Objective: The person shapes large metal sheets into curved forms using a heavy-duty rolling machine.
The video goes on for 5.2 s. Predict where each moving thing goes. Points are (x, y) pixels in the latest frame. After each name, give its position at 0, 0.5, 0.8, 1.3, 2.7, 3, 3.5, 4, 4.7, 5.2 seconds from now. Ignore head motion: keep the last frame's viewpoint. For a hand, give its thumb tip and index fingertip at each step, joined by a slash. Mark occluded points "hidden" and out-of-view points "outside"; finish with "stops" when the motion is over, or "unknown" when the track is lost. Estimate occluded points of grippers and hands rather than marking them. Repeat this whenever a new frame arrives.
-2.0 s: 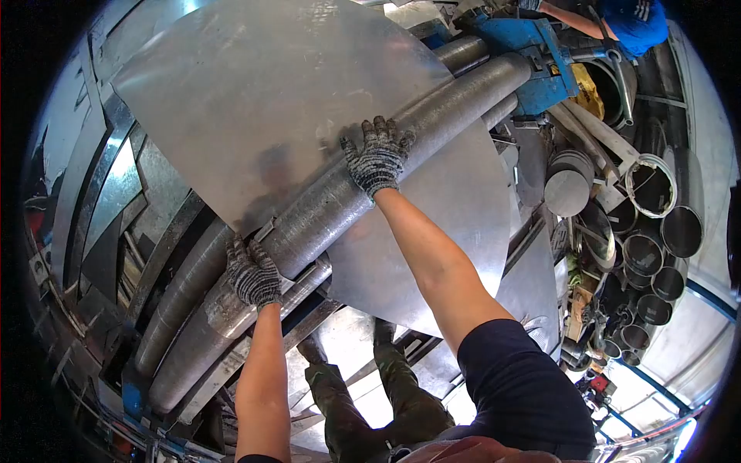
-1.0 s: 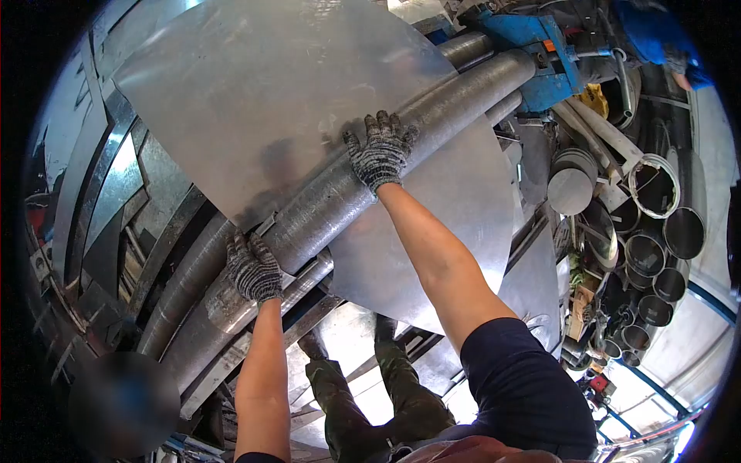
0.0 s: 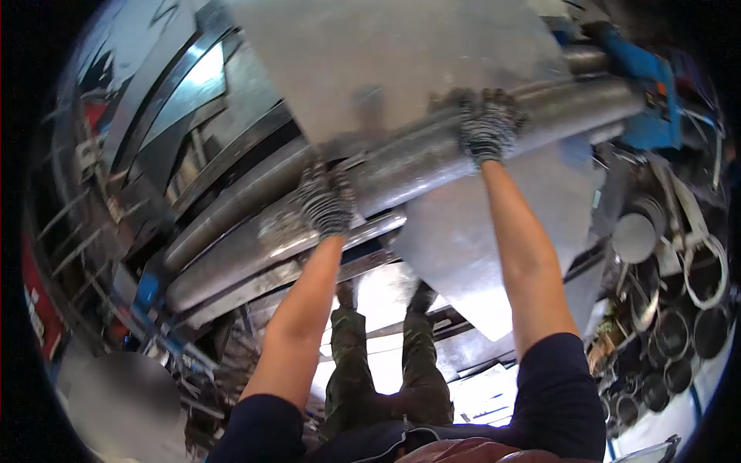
left hand: (338, 171)/(320, 157) (338, 172)/(319, 161) (338, 172)/(318, 161) (338, 172)/(321, 161) (358, 177)/(330, 158) (352, 175)/(328, 159) stops

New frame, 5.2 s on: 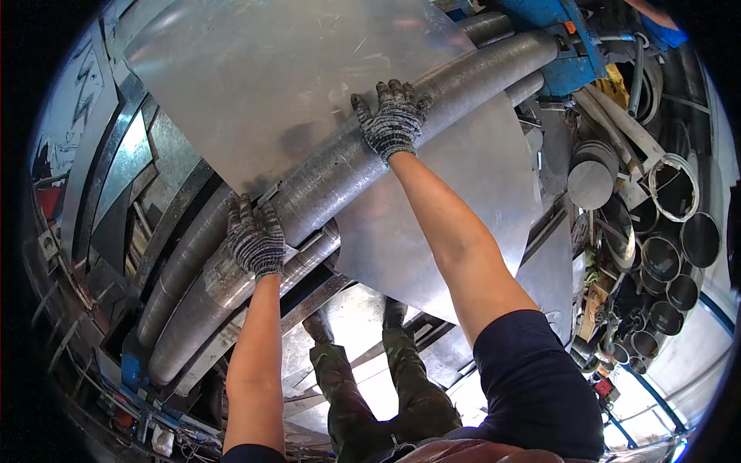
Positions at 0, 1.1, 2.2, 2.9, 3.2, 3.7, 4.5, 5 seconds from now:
left hand: (265, 209)/(242, 197) (266, 208)/(244, 197) (264, 208)/(238, 200) (385, 344)/(364, 330) (362, 371)/(337, 361) (484, 342)/(473, 329) (521, 305)/(504, 297) (612, 166)/(582, 150)

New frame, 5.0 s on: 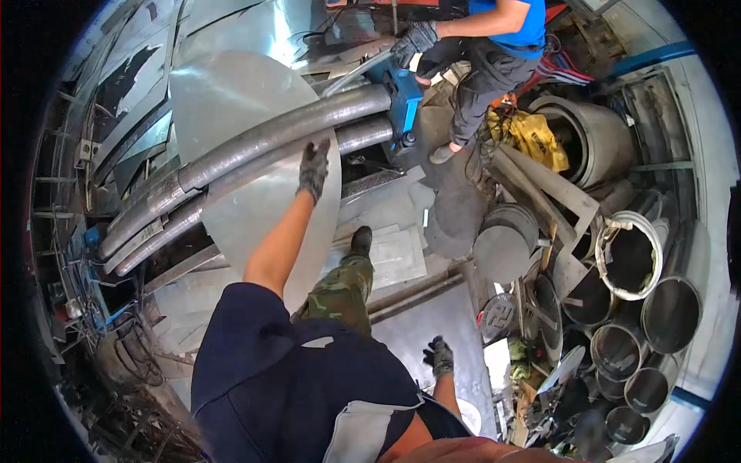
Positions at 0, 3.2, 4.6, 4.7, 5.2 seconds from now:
long metal lever bar: (368, 66) (368, 66) (465, 16) (470, 14) (541, 54)
left hand: (326, 144)/(316, 143) (323, 268)/(320, 277) (422, 34)/(403, 17) (422, 32)/(404, 17) (496, 101)/(498, 98)
right hand: (439, 337)/(433, 339) (423, 111)/(427, 121) (434, 9)/(432, 11) (457, 22)/(453, 22) (562, 85)/(546, 80)

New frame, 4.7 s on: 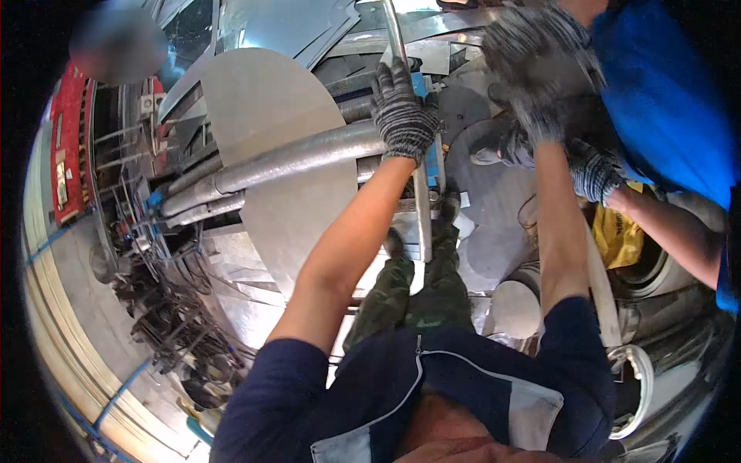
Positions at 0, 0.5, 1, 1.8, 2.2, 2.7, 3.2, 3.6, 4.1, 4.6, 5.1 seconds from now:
long metal lever bar: (544, 52) (542, 318) (538, 317) (487, 15) (483, 8) outside outside outside (457, 9) (469, 39) (460, 46)
left hand: (429, 92)/(394, 62) (516, 243)/(528, 235) (499, 215)/(511, 198) (430, 95)/(393, 63) (425, 97)/(386, 73) (427, 102)/(389, 80) (430, 102)/(392, 81) (428, 97)/(400, 82) (427, 99)/(406, 83) (416, 90)/(417, 93) (434, 106)/(406, 92)
right hand: (516, 62)/(516, 52) (572, 350)/(564, 318) (545, 340)/(544, 309) outside outside outside outside (456, 28)/(466, 31) (453, 25)/(461, 33) (460, 48)/(466, 50) (452, 55)/(458, 61)

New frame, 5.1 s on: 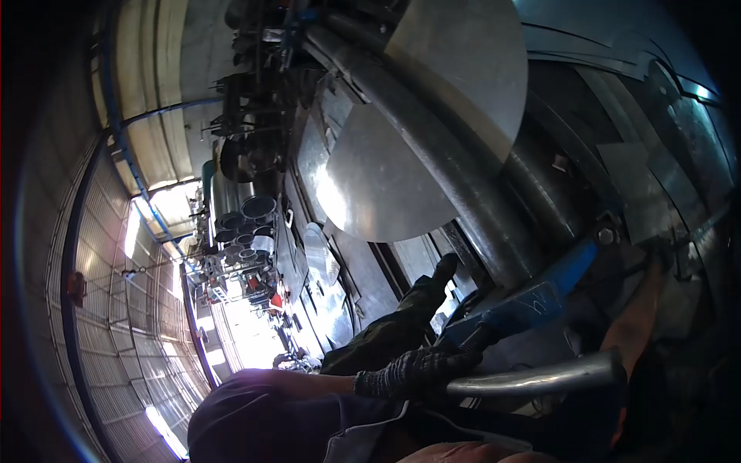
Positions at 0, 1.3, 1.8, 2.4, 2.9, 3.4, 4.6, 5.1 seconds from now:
long metal lever bar: (671, 247) hidden hidden hidden hidden hidden hidden (323, 354)
left hand: (460, 398)/(483, 355) (403, 380)/(416, 339) (301, 256)/(303, 254) (305, 268)/(308, 260) (295, 264)/(299, 261) (299, 239)/(301, 232) (301, 203)/(305, 199) (292, 227)/(297, 224)
right hand: (659, 236)/(657, 244) (534, 381)/(525, 366) (398, 379)/(397, 375) (347, 313)/(364, 316) (371, 297)/(385, 299) (367, 281)/(383, 286) (314, 269)/(328, 275) (324, 266)/(340, 271)

